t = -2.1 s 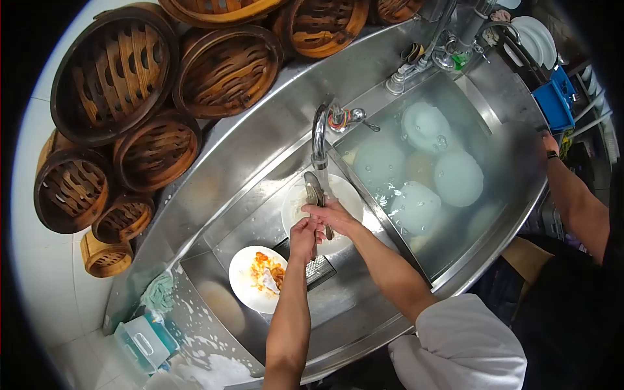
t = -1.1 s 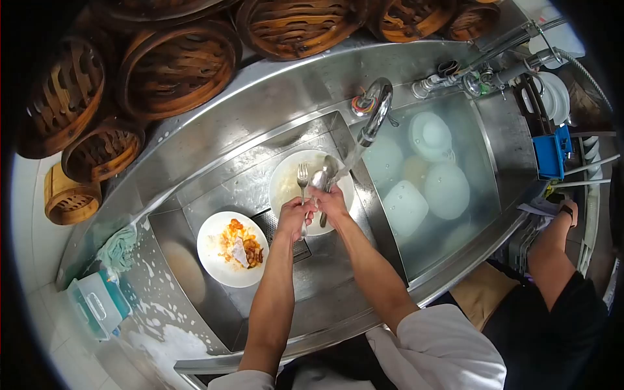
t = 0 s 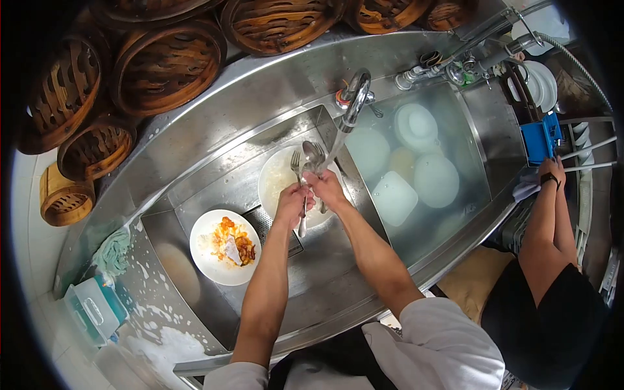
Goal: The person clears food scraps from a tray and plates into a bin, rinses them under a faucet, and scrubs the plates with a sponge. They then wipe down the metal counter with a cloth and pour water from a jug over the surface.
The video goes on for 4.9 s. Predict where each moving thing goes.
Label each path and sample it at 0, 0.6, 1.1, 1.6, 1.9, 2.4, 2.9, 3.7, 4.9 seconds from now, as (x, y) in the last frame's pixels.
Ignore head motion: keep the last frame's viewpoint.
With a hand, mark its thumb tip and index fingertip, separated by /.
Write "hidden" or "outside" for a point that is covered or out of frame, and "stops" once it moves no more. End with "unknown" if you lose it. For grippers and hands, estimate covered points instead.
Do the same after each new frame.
bunch of metal forks and spoons: (308, 173) (307, 178) (316, 177) (318, 177) (269, 238) (195, 336) (159, 389) hidden hidden
left hand: (306, 182)/(309, 184) (304, 177)/(309, 177) (324, 235)/(321, 222) (224, 256)/(223, 250) (219, 307)/(211, 304) outside outside outside (224, 277)/(221, 272)
right hand: (307, 164)/(307, 176) (317, 177)/(312, 185) (306, 169)/(305, 176) (305, 172)/(306, 177) (294, 175)/(297, 173) (322, 212)/(329, 223) outside/(163, 388) (103, 388)/(104, 386) (329, 186)/(333, 183)

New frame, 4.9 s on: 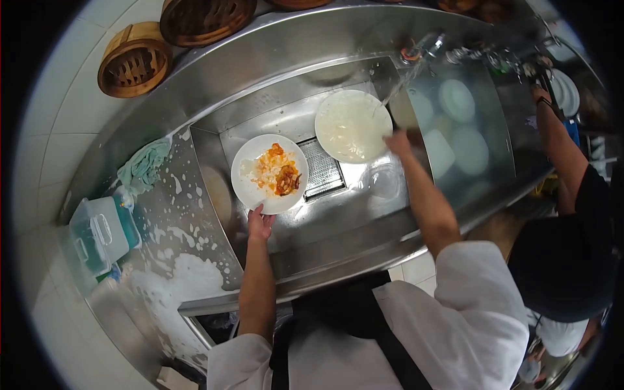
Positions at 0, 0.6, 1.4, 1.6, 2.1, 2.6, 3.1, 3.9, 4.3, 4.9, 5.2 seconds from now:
round white plate: (270, 174) (282, 165) (291, 163) (289, 169) (288, 177) (290, 172) (294, 170) (287, 167) (284, 168) (275, 166) (331, 132)
left hand: (263, 202)/(260, 198) (271, 191)/(264, 184) (277, 188)/(272, 181) (272, 192)/(268, 187) (267, 199)/(264, 191) (269, 182)/(262, 170) (278, 182)/(267, 157) (269, 179)/(256, 155) (268, 180)/(256, 156) (253, 185)/(246, 162) (294, 137)/(297, 133)
right hand: (380, 130)/(383, 129) (383, 147)/(381, 141) (387, 152)/(388, 141) (385, 153)/(387, 143) (362, 136)/(374, 131) (292, 194)/(290, 189) (287, 170)/(288, 167) (303, 166)/(297, 158) (306, 172)/(302, 167) (346, 140)/(341, 140) (378, 85)/(373, 82)

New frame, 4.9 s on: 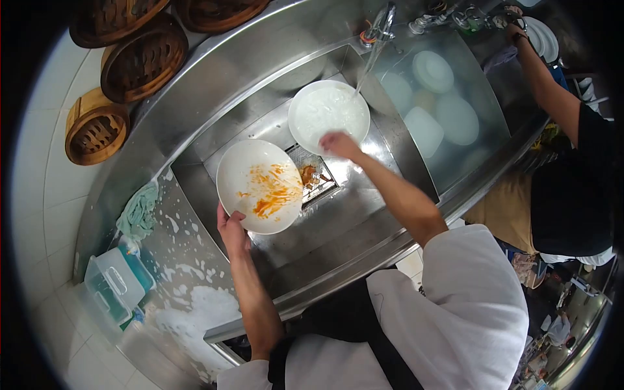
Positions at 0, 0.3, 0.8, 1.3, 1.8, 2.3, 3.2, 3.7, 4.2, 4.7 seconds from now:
round white plate: (259, 186) (307, 138) (319, 116) (309, 120) (322, 123) (316, 129) (309, 126) (310, 126) (311, 126) (321, 130)
left hand: (242, 211)/(229, 190) (270, 155)/(273, 148) (288, 139)/(298, 128) (279, 144)/(291, 133) (287, 145)/(299, 135) (284, 151)/(295, 142) (281, 154)/(291, 144) (280, 151)/(290, 141) (281, 150)/(291, 142) (288, 153)/(297, 145)
right hand: (325, 141)/(321, 143) (343, 78)/(337, 77) (326, 111)/(325, 99) (320, 140)/(317, 132) (306, 127)/(301, 116) (292, 118)/(288, 99) (318, 134)/(316, 126) (328, 140)/(324, 135) (322, 132)/(321, 123) (296, 119)/(293, 96)

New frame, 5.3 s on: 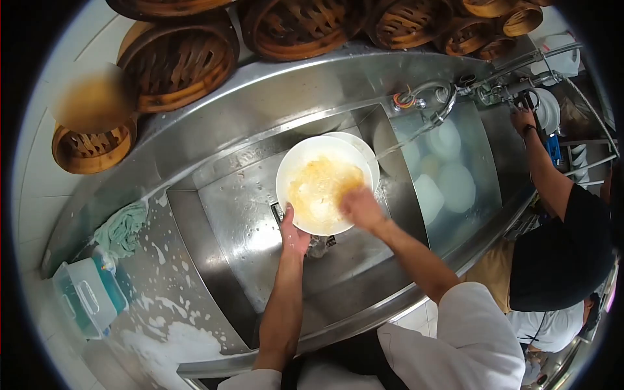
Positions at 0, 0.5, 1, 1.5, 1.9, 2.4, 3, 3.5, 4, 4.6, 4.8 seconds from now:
round white plate: (324, 185) (332, 178) (336, 195) (363, 193) (365, 175) (364, 167) (351, 179) (343, 192) (309, 207) (381, 198) (410, 225)
left hand: (289, 202)/(298, 195) (295, 194)/(302, 186) (315, 210)/(321, 204) (298, 207)/(301, 199) (321, 184)/(332, 176) (308, 182)/(325, 171) (298, 193)/(313, 183) (314, 204)/(331, 195) (286, 198)/(305, 191) (307, 189)/(307, 185) (315, 184)/(312, 189)
right hand: (342, 202)/(342, 198) (341, 174)/(342, 167) (375, 196)/(376, 194) (400, 194)/(399, 192) (363, 168)/(366, 147) (338, 201)/(336, 192) (357, 159)/(355, 148) (331, 194)/(328, 177) (336, 175)/(340, 162) (407, 215)/(408, 193) (432, 245)/(434, 226)

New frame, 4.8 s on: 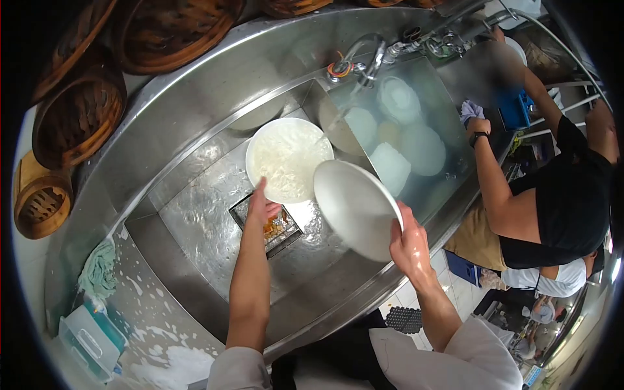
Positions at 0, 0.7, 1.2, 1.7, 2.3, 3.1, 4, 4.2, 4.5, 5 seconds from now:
round white plate: (357, 210) (318, 200) (280, 176) stops
round white plate: (289, 160) (234, 190) (290, 192) (301, 189) (273, 184) (216, 248) (124, 274) (124, 271) (126, 284) (206, 306)
left hand: (266, 178)/(265, 184) (208, 181)/(199, 184) (243, 205)/(257, 191) (255, 204)/(269, 192) (233, 205)/(255, 188) (276, 254)/(279, 237) outside outside outside outside
right hand: (396, 223)/(395, 202) (344, 212)/(343, 201) (303, 182)/(295, 164) (281, 171)/(288, 145) (281, 184)/(274, 171) (232, 228)/(215, 203) (146, 287)/(144, 278) (147, 286)/(147, 275) (153, 308)/(150, 289) (256, 340)/(254, 321)

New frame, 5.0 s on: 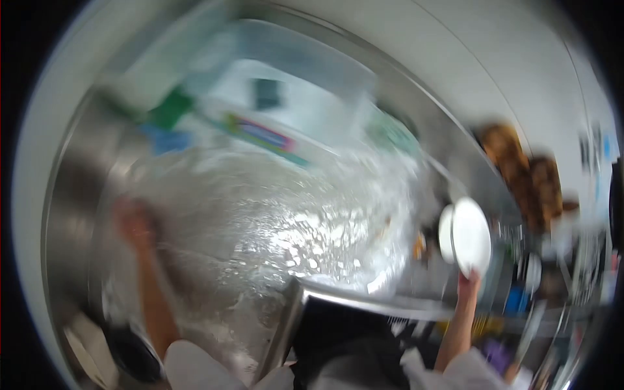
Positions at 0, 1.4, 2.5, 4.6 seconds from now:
round white plate: (471, 238) (467, 250) (393, 175) (399, 173)
green and blue scouring sponge: (266, 94) (266, 94) (266, 94) (422, 271)
left hand: (142, 212)/(132, 203) (346, 249)/(336, 237) (149, 208)/(141, 201) (406, 221)/(403, 203)
right hand: (475, 266)/(474, 260) (472, 271)/(471, 264) (413, 239)/(410, 237) (465, 288)/(459, 280)

